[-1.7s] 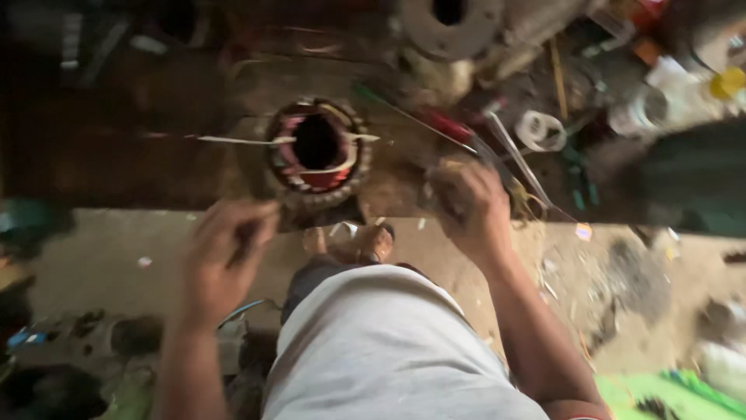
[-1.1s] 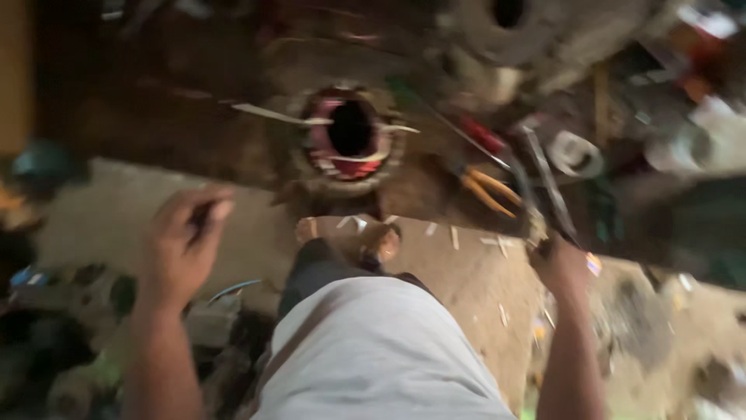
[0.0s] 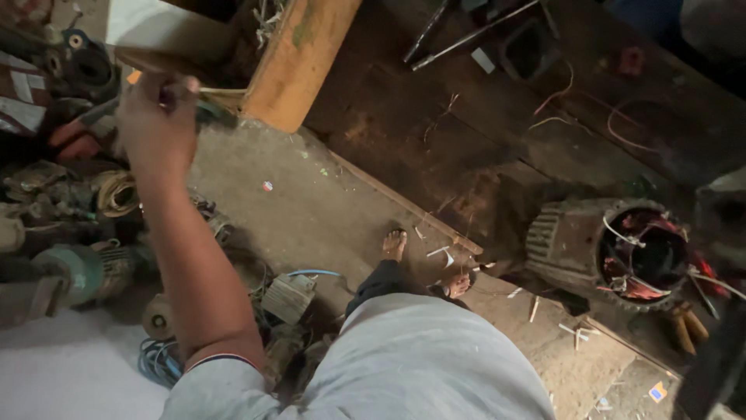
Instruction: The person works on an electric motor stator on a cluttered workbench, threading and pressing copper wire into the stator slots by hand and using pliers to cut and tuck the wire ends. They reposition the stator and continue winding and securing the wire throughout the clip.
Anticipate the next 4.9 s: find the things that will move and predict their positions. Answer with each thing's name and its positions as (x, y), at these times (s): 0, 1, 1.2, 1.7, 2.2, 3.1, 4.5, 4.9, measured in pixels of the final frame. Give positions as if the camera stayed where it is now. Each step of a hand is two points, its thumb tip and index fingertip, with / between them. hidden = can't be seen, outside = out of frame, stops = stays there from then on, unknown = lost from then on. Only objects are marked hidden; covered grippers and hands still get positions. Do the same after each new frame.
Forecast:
large brass-handled scissors: hidden (275, 152) (326, 170) (343, 162) (384, 207) (433, 128) stops
long white insulation sleeving: (221, 91) (218, 102) (249, 114) stops
short white sleeve piece: hidden hidden (260, 126) (276, 119) (347, 176) hidden (706, 368) (679, 329)
white-sleeved copper lead wire: (615, 231) (615, 231) (615, 231) (615, 231) (615, 231) (615, 231) (656, 268) (627, 267)
left hand: (182, 79)/(168, 77) (175, 102)/(180, 95) (226, 120)/(232, 112) (248, 113)/(255, 109) (339, 185)/(335, 174) (423, 245)/(418, 232) (637, 310)/(689, 295) (621, 293)/(660, 276)
right hand: (596, 394)/(613, 400) (281, 201)/(302, 210) (337, 233)/(341, 218) (349, 221)/(354, 226) (384, 273)/(401, 234) (426, 265)/(430, 236) (704, 377)/(737, 384) (661, 308)/(685, 311)

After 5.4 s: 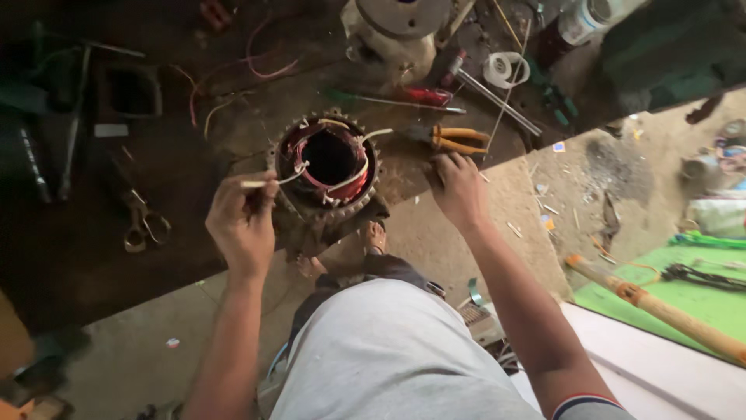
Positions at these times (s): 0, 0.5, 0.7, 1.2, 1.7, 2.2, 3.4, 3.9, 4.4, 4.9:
dark-handled knife: hidden (458, 163) (475, 167) (472, 193) (458, 194) (416, 210) (277, 247) (283, 241) (312, 235) (303, 267)
white-sleeved copper lead wire: (280, 180) (313, 177) (313, 174) (320, 170) (307, 169) hidden (284, 206) (284, 205) (286, 203) (280, 211)
left hand: (280, 180)/(273, 176) (334, 169)/(314, 169) (328, 174)/(313, 176) (327, 196)/(315, 189) (346, 222)/(342, 233) (322, 218)/(305, 187) (272, 287)/(272, 280) (259, 291)/(259, 286) (257, 284)/(260, 279) (252, 287)/(255, 283)
right hand: (421, 166)/(425, 150) (460, 175)/(455, 159) (484, 172)/(484, 160) (486, 202)/(470, 194) (469, 208)/(465, 191) (428, 229)/(422, 217) (303, 275)/(290, 244) (306, 250)/(294, 229) (318, 254)/(321, 239) (320, 278)/(322, 261)

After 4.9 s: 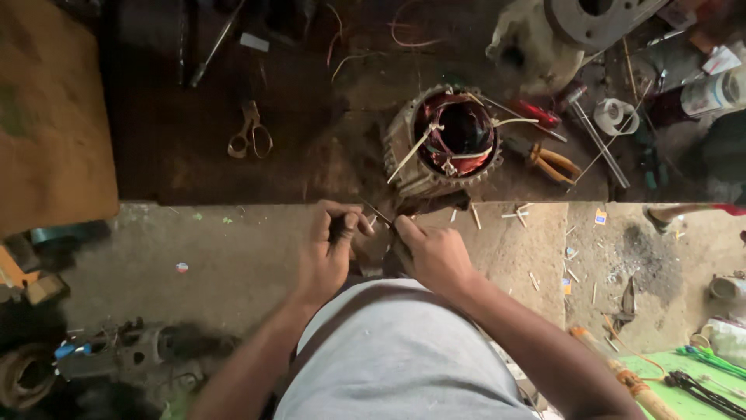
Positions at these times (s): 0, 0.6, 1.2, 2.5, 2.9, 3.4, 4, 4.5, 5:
dark-handled knife: (388, 222) (389, 205) (391, 196) (375, 233) (386, 195) (393, 197) (403, 198) (412, 199) (400, 196)
left hand: (355, 216)/(357, 214) (333, 207)/(341, 212) (351, 218)/(351, 219) (347, 227)/(354, 219) (355, 220)/(357, 221) (355, 222)/(360, 219) (348, 240)/(359, 222) (330, 204)/(327, 203) (354, 239)/(371, 233)
right hand: (400, 237)/(408, 222) (396, 231)/(402, 218) (401, 231)/(397, 210) (375, 239)/(390, 219) (389, 221)/(393, 209) (389, 228)/(393, 216) (395, 234)/(391, 215) (407, 212)/(413, 208) (390, 239)/(392, 216)

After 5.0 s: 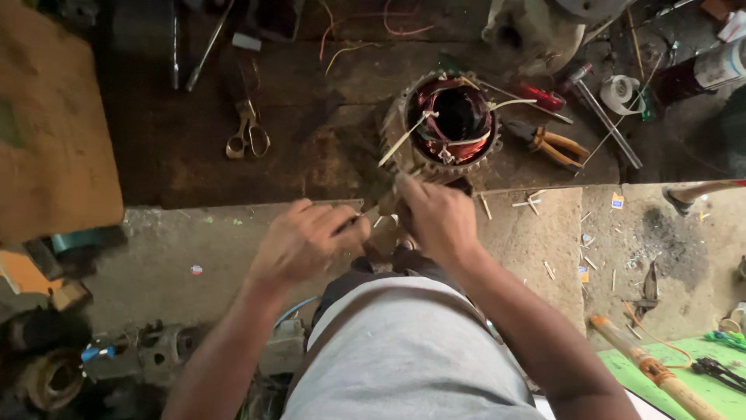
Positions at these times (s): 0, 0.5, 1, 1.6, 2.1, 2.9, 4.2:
dark-handled knife: (394, 187) (394, 186) (396, 181) (399, 173) (386, 193) (368, 218) hidden
left hand: (348, 232)/(365, 225) (362, 246)/(370, 224) (354, 239)/(368, 225) (366, 212)/(368, 208) (341, 232)/(354, 216) (325, 227)/(346, 208) (340, 234)/(349, 202)
right hand: (387, 231)/(387, 208) (391, 219)/(389, 204) (382, 228)/(381, 208) (404, 196)/(404, 170) (408, 224)/(404, 205) (387, 220)/(380, 205) (394, 219)/(389, 202)

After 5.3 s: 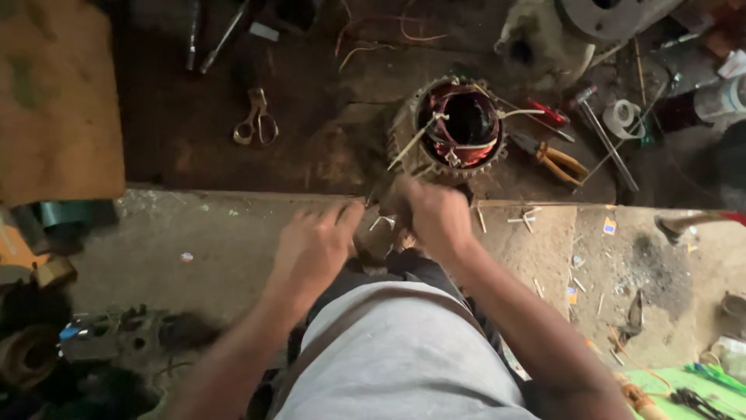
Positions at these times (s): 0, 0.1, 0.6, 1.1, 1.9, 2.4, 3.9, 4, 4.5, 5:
dark-handled knife: hidden (381, 222) (405, 207) (419, 209) (441, 212) hidden (427, 132) (423, 139) (402, 174) (383, 207)
white-sleeved copper lead wire: (410, 144) (414, 145) (434, 141) (448, 148) (441, 147) (445, 142) (419, 142) stops
left hand: (343, 229)/(357, 206) (349, 228)/(358, 207) (366, 230)/(379, 213) (395, 232)/(401, 219) (399, 243)/(400, 217) (380, 230)/(392, 206) (352, 225)/(364, 202) (347, 227)/(360, 198) (340, 219)/(356, 201) (350, 219)/(358, 209)
right hand: (397, 213)/(391, 195) (398, 227)/(383, 199) (428, 211)/(412, 194) (434, 215)/(426, 195) (442, 218)/(435, 203) (423, 202)/(425, 194) (432, 157)/(432, 135) (412, 188)/(408, 163) (399, 207)/(393, 194) (395, 224)/(390, 194)

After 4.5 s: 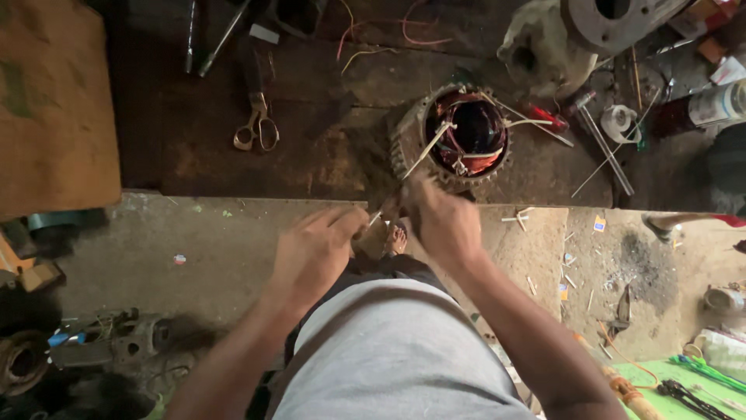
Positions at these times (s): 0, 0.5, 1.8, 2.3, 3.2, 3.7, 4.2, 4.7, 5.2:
dark-handled knife: (406, 186) (387, 219) hidden (397, 220) (426, 187) (440, 184) (435, 189) hidden hidden
left hand: (345, 234)/(362, 216) (354, 232)/(362, 222) (362, 218)/(363, 213) (347, 243)/(361, 208) (342, 206)/(340, 197) (373, 206)/(390, 219) (345, 194)/(358, 206) (357, 229)/(361, 211) (350, 225)/(357, 218)
right hand: (403, 219)/(396, 206) (399, 236)/(394, 206) (390, 210)/(395, 208) (403, 227)/(396, 200) (421, 208)/(424, 182) (440, 200)/(448, 181) (432, 210)/(441, 188) (405, 226)/(406, 194) (401, 229)/(401, 191)

